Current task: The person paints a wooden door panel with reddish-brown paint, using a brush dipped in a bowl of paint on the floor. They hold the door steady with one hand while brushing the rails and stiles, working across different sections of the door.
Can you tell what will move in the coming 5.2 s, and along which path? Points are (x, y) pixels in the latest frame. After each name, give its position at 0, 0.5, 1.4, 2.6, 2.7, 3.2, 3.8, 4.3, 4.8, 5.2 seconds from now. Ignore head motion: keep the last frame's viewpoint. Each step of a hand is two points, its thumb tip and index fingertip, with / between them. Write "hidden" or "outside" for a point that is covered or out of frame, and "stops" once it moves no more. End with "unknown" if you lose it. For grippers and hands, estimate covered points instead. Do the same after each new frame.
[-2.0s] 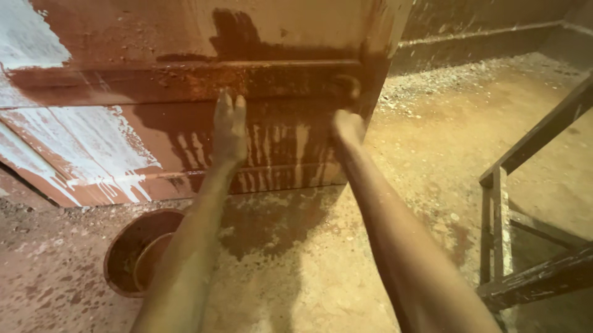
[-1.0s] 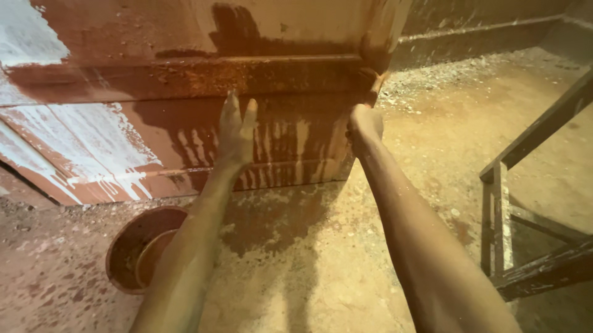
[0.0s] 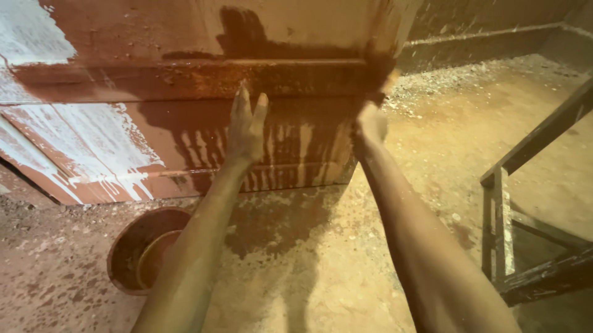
wide paintbrush: (378, 96) (282, 97) (276, 101) (281, 108) (271, 107) (136, 114) (174, 136) (99, 143) (167, 142) (214, 223)
round bowl of reddish-brown paint: (151, 251) (151, 251) (151, 251) (151, 251) (151, 251) (151, 251) (151, 251) (151, 251) (151, 251) (176, 254)
left hand: (262, 100)/(241, 83) (249, 100)/(227, 81) (249, 101)/(230, 85) (180, 110)/(166, 97) (173, 108)/(159, 97) (108, 149)/(133, 146) (66, 139)/(69, 128) (61, 140)/(67, 127) (136, 146)/(130, 139) (174, 237)/(164, 233)
right hand: (365, 104)/(355, 115) (286, 113)/(278, 107) (282, 126)/(268, 115) (273, 119)/(261, 138) (257, 116)/(254, 143) (133, 131)/(143, 153) (151, 140)/(168, 153) (99, 142)/(107, 163) (168, 158)/(180, 160) (219, 217)/(221, 209)

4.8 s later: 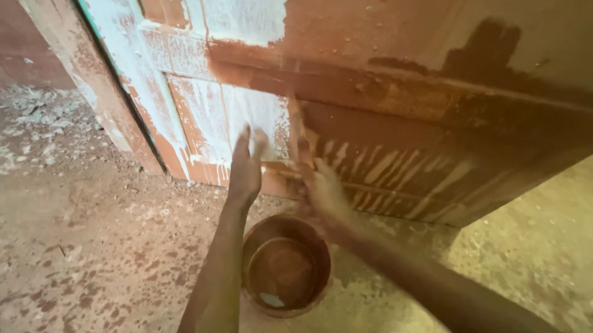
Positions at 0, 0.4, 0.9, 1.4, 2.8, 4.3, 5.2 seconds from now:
wide paintbrush: (301, 143) (311, 235) (271, 251) (226, 229) (191, 220) (248, 113) (252, 110)
round bowl of reddish-brown paint: (285, 265) (285, 266) (261, 252) (223, 235) (187, 220) (186, 225) (186, 225)
left hand: (264, 139)/(250, 127) (260, 234)/(248, 226) (233, 225)/(225, 219) (192, 208)/(188, 211) (137, 218)/(130, 215) (179, 70)/(175, 58) (199, 78)/(196, 57)
right hand: (302, 163)/(304, 164) (321, 231)/(319, 221) (291, 253)/(290, 248) (233, 234)/(243, 234) (206, 213)/(206, 208) (261, 122)/(246, 137) (242, 115)/(238, 138)

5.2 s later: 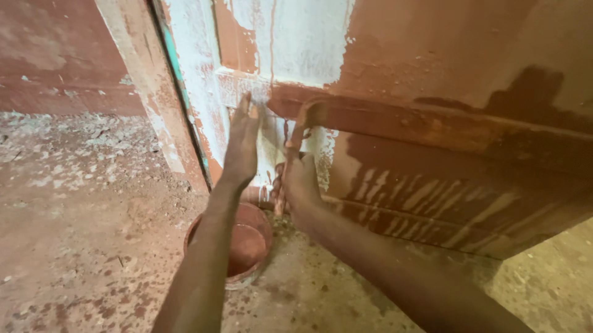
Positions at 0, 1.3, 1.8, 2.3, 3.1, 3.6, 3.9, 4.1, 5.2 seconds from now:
wide paintbrush: (297, 139) (252, 252) hidden hidden (266, 256) (281, 290) (290, 292) (293, 282) (321, 158)
left hand: (256, 112)/(251, 92) (124, 258)/(107, 251) unknown
right hand: (289, 143)/(284, 164) (270, 241)/(271, 260) (290, 277)/(305, 275) (278, 285)/(289, 287) (275, 279)/(282, 274) (282, 315)/(293, 316) (294, 315)/(298, 318) (300, 311)/(306, 302) (311, 191)/(340, 171)

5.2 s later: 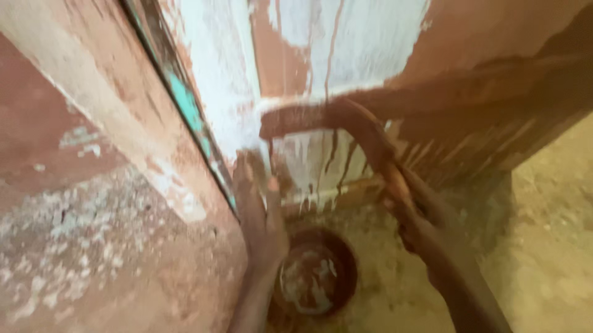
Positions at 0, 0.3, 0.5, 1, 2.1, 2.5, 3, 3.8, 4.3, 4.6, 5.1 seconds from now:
wide paintbrush: (380, 153) (360, 156) (348, 153) (343, 155) (366, 148) (251, 179) (328, 142) (287, 144) (256, 160) (290, 155) (264, 160)
left hand: (274, 182)/(245, 156) (252, 194)/(218, 169) (265, 197)/(242, 167) (255, 188)/(227, 153) (241, 167)/(214, 129) (194, 144)/(167, 111) (250, 149)/(219, 114) (217, 144)/(177, 114) (216, 144)/(179, 112) (237, 145)/(201, 111) (222, 144)/(191, 114)
right hand: (393, 192)/(400, 158) (356, 208)/(370, 170) (338, 197)/(354, 158) (324, 190)/(349, 153) (351, 181)/(366, 156) (256, 220)/(253, 179) (342, 190)/(351, 156) (295, 197)/(304, 153) (276, 223)/(274, 165) (310, 215)/(310, 160) (293, 210)/(285, 161)

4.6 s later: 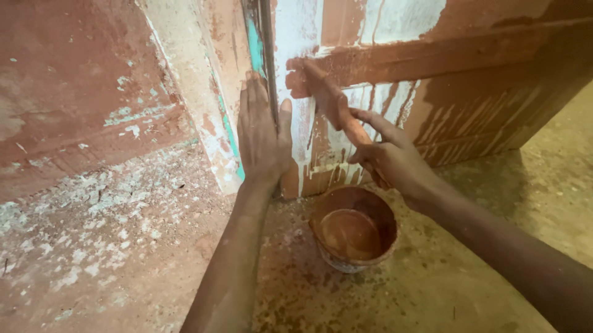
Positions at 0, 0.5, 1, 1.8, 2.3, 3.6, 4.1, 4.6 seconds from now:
wide paintbrush: (335, 107) (312, 112) (435, 95) (377, 90) (341, 90) (307, 95) (318, 103) (317, 122)
left hand: (286, 103)/(252, 75) (272, 102)/(241, 79) (287, 101)/(255, 75) (272, 95)/(240, 74) (274, 102)/(242, 80) (315, 87)/(325, 97) (335, 115)/(331, 125) (324, 127)/(337, 140)
right hand: (357, 158)/(351, 114) (342, 154)/(329, 116) (425, 125)/(441, 99) (390, 122)/(390, 99) (331, 119)/(343, 100) (308, 129)/(321, 108) (368, 98)/(370, 95) (361, 124)/(351, 96)

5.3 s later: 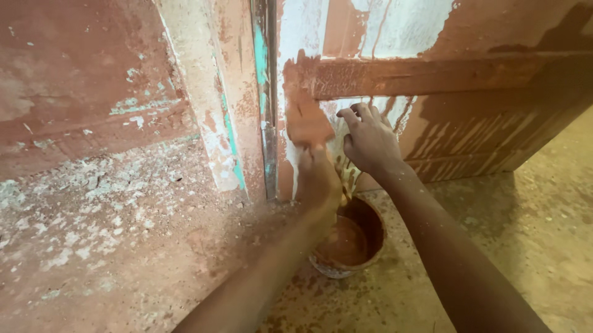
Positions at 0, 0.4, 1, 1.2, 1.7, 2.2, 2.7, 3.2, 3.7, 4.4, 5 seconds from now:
wide paintbrush: (309, 130) (302, 112) (303, 105) (307, 149) (292, 125) (297, 125) (301, 165) (289, 64) (291, 187) (279, 116) (286, 124)
left hand: (316, 147)/(330, 158) (306, 119)/(320, 129) (304, 127)/(316, 132) (313, 169)/(324, 178) (297, 125)/(322, 120) (313, 128)/(336, 126) (305, 174)/(312, 177) (286, 88)/(301, 102) (292, 190)/(301, 199) (287, 141)/(293, 152) (290, 141)/(298, 153)
right hand: (351, 136)/(342, 115) (350, 144)/(342, 122) (332, 111)/(333, 72) (334, 119)/(331, 79) (336, 103)/(340, 52) (336, 104)/(340, 68) (326, 111)/(330, 77) (338, 111)/(346, 78) (325, 119)/(326, 82) (330, 125)/(328, 92) (338, 134)/(336, 107)

